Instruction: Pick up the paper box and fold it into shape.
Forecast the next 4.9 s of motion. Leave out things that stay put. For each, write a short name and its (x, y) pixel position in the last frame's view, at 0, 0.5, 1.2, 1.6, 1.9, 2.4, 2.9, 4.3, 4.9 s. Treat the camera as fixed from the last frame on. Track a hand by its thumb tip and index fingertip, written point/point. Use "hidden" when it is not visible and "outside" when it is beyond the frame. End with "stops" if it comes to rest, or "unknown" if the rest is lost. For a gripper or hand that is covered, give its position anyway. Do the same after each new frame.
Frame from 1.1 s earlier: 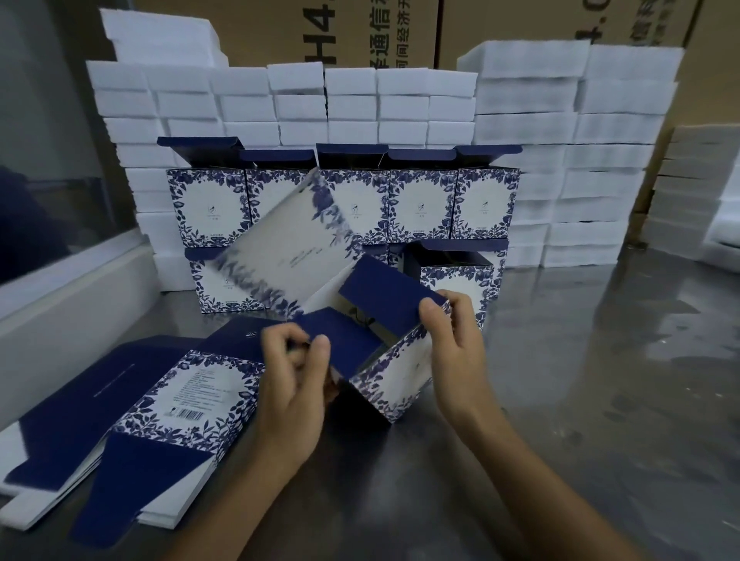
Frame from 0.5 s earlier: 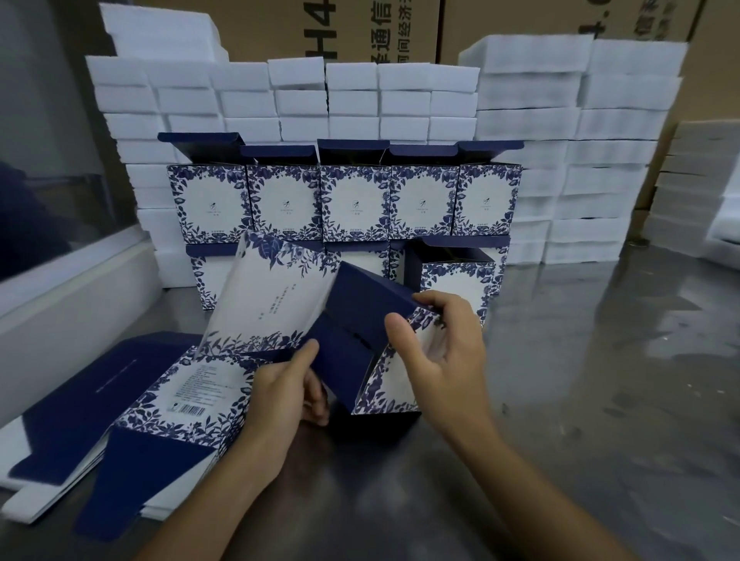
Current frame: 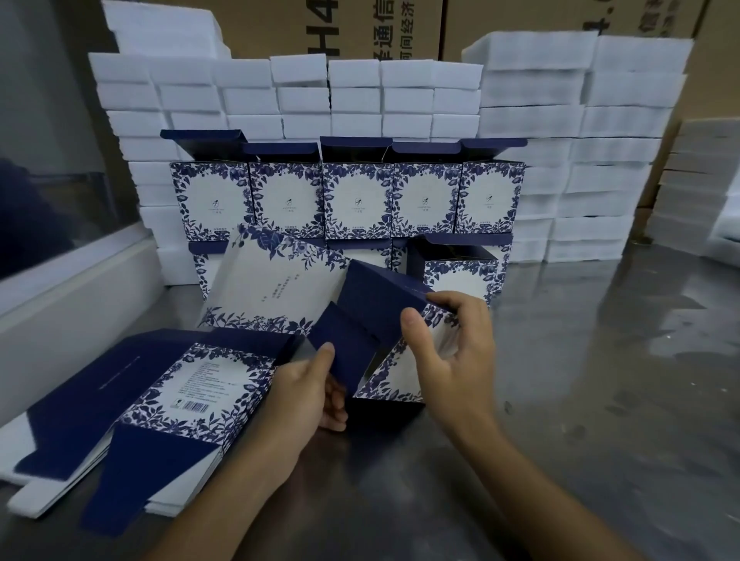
navy and white floral paper box: (372, 345) (370, 345) (377, 336) (358, 342) (354, 343) (356, 343) (375, 344) (365, 350) (351, 346)
left hand: (330, 345)/(337, 388) (326, 348)/(325, 388) (342, 334)/(349, 377) (295, 319)/(315, 322) (280, 324)/(308, 326) (325, 325)/(291, 304) (332, 335)/(325, 306) (323, 332)/(323, 314) (318, 335)/(289, 292)
right hand: (410, 311)/(426, 299) (404, 313)/(423, 299) (423, 299)/(433, 293) (417, 305)/(427, 316) (423, 306)/(400, 302) (409, 312)/(416, 315) (430, 297)/(400, 306) (406, 318)/(401, 305) (383, 347)/(408, 301)

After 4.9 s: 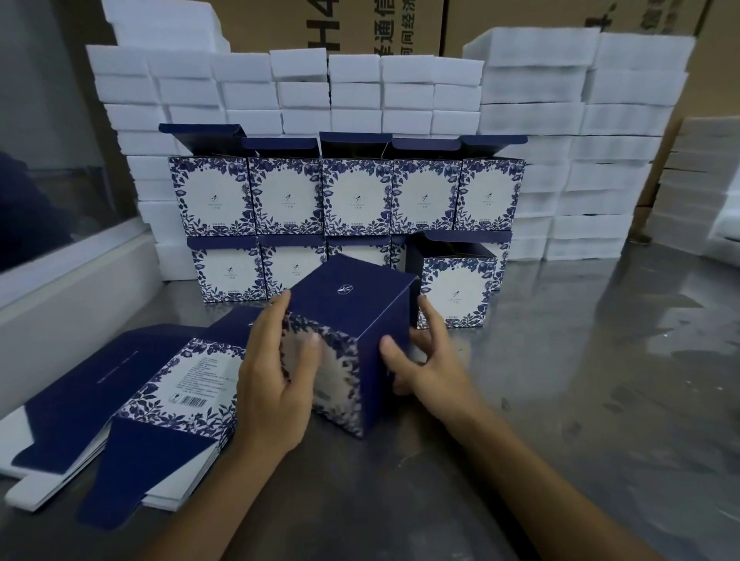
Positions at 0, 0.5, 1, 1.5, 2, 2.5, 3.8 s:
navy and white floral paper box: (349, 342) (344, 346) (352, 344) (360, 345) (355, 342) (356, 341) (364, 312)
left hand: (316, 330)/(288, 288) (301, 328)/(299, 304) (317, 337)/(285, 279) (327, 331)/(329, 300) (331, 329)/(331, 309) (327, 329)/(328, 309) (333, 295)/(339, 280)
right hand: (381, 343)/(406, 298) (393, 324)/(396, 312) (352, 361)/(417, 272) (392, 314)/(411, 303) (355, 326)/(343, 317) (377, 315)/(373, 307) (421, 345)/(414, 348)

